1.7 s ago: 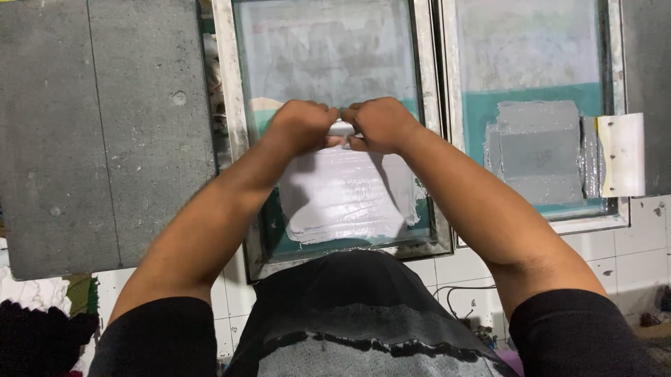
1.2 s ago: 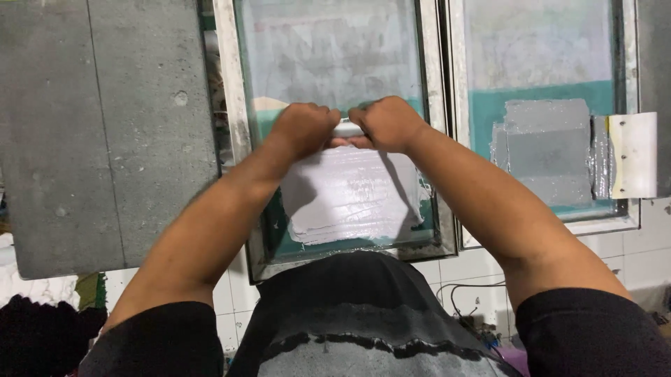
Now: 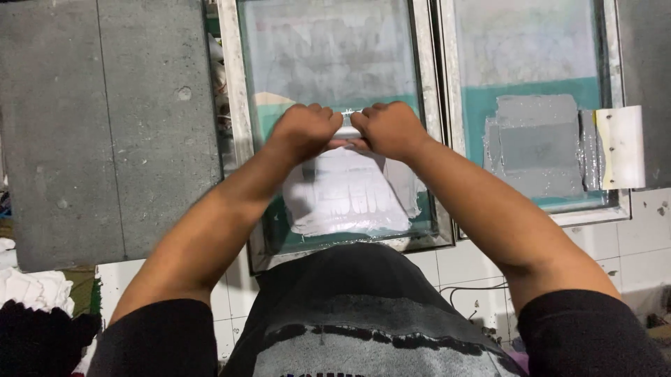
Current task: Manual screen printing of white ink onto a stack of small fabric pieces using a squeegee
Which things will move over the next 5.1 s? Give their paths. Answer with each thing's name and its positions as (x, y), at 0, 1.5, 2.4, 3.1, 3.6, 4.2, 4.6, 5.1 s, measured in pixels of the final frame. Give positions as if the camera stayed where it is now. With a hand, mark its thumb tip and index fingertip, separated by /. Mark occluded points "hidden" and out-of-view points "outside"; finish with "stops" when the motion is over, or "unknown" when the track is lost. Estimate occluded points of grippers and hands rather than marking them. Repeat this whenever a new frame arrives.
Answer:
squeegee with yellow blade and white ink: (347, 132) (346, 168) (346, 150) (349, 182) (342, 163) (337, 157) (335, 186) (369, 169)
left hand: (343, 140)/(329, 125) (345, 174)/(329, 170) (336, 160)/(329, 148) (342, 195)/(332, 183) (334, 176)/(326, 163) (332, 170)/(319, 157) (332, 199)/(322, 186) (361, 182)/(357, 164)
right hand: (354, 143)/(363, 125) (353, 173)/(362, 165) (354, 157)/(362, 147) (358, 192)/(365, 179) (348, 171)/(357, 161) (346, 168)/(353, 151) (342, 189)/(349, 183) (375, 177)/(384, 165)

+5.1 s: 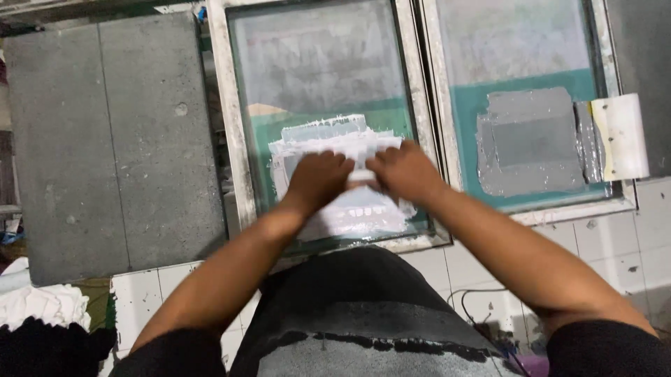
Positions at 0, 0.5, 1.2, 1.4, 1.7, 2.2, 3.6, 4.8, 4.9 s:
squeegee with yellow blade and white ink: (361, 173) (358, 197) (330, 158) (335, 192) (341, 209) (336, 154) (340, 177) (345, 211) (348, 214)
left hand: (353, 186)/(347, 168) (358, 207)/(344, 200) (326, 172)/(314, 157) (332, 203)/(321, 193) (340, 219)/(320, 207) (335, 172)/(315, 155) (327, 200)/(324, 188) (340, 235)/(330, 222) (343, 239)/(334, 223)
right hand: (367, 180)/(375, 168) (366, 206)/(375, 198) (336, 164)/(345, 155) (343, 196)/(349, 189) (350, 216)/(355, 202) (343, 170)/(353, 155) (351, 192)/(347, 178) (362, 228)/(354, 212) (367, 230)/(358, 214)

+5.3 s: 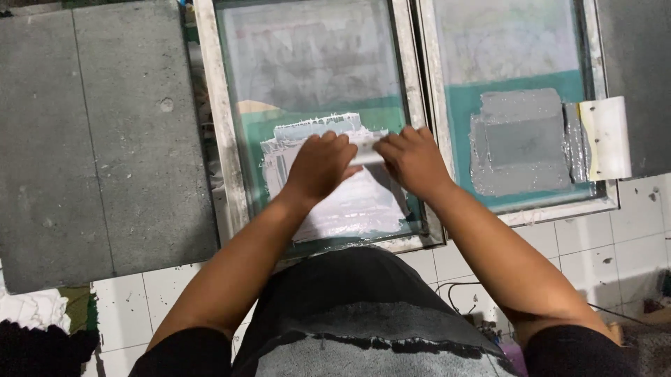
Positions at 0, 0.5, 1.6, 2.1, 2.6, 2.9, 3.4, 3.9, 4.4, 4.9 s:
squeegee with yellow blade and white ink: (366, 151) (369, 205) (334, 199) (328, 151) (328, 123) (328, 118) (335, 175) (339, 190) (329, 145) (338, 211)
left hand: (356, 170)/(348, 158) (364, 231)/(354, 213) (328, 212)/(314, 199) (324, 167)/(309, 155) (326, 130)/(310, 118) (325, 129)/(308, 115) (335, 186)/(322, 175) (337, 201)/(326, 191) (328, 156)/(314, 142) (336, 220)/(326, 204)
right hand: (383, 159)/(380, 152) (383, 225)/(382, 212) (347, 207)/(349, 195) (344, 163)/(346, 156) (340, 135)/(342, 119) (336, 131)/(343, 114) (343, 184)/(349, 170) (347, 197)/(354, 186) (340, 155)/(343, 140) (349, 214)/(353, 205)

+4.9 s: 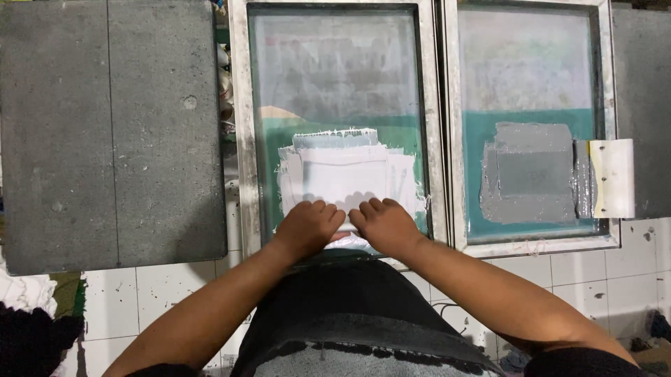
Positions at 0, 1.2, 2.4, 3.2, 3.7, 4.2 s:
squeegee with yellow blade and white ink: (347, 224) (361, 202) (337, 157) (346, 204) (352, 151) (345, 169)
left hand: (345, 233)/(336, 217) (358, 216)/(346, 200) (334, 169)/(321, 156) (344, 221)/(329, 207) (350, 162)/(336, 147) (340, 182)/(328, 167)
right hand: (358, 228)/(362, 219) (368, 212)/(374, 201) (348, 167)/(352, 155) (355, 215)/(360, 203) (361, 165)/(368, 151) (354, 178)/(361, 166)

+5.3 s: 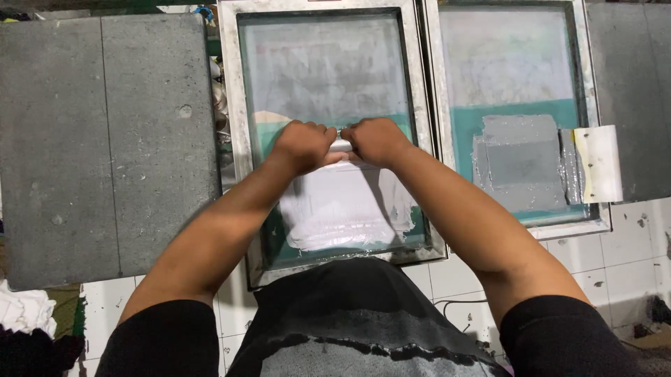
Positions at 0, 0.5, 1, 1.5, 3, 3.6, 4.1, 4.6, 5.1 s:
squeegee with yellow blade and white ink: (340, 146) (341, 158) (349, 225) (346, 168) (341, 175) (344, 235) (357, 196) (389, 185) (402, 191)
left hand: (342, 156)/(323, 141) (341, 169)/(322, 157) (352, 237)/(333, 226) (352, 180)/(329, 168) (351, 183)/(327, 174) (355, 249)/(332, 236) (289, 229)/(266, 206) (258, 255)/(241, 248) (245, 248)/(248, 255)
right hand: (345, 160)/(356, 147) (345, 169)/(356, 157) (358, 233)/(364, 221) (354, 182)/(361, 166) (348, 183)/(356, 171) (352, 237)/(358, 231) (365, 210)/(379, 199) (393, 187)/(404, 193) (409, 196)/(420, 197)

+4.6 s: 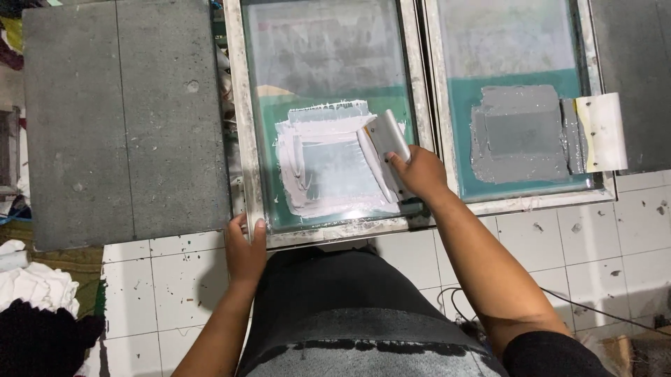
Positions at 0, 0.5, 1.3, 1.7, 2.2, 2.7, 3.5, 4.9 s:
squeegee with yellow blade and white ink: (386, 154) (399, 160) (405, 164) (404, 161) (417, 157) (325, 148) (168, 164) (173, 184)
printing screen frame with white ink: (329, 101) (329, 101) (329, 102) (329, 97) (334, 81) (192, 73) (33, 102) (70, 117)
left hand: (261, 221)/(245, 216) (250, 218)/(253, 227) (243, 213)/(255, 239) (232, 209)/(244, 234) (228, 213)/(240, 242) (82, 265)/(103, 294) outside outside/(5, 273)
right hand: (389, 154)/(401, 162) (406, 164)/(418, 166) (447, 212)/(435, 222) (452, 203)/(435, 221) (472, 211)/(446, 226) (387, 218)/(373, 227) (230, 221)/(239, 233) (212, 238)/(223, 251)

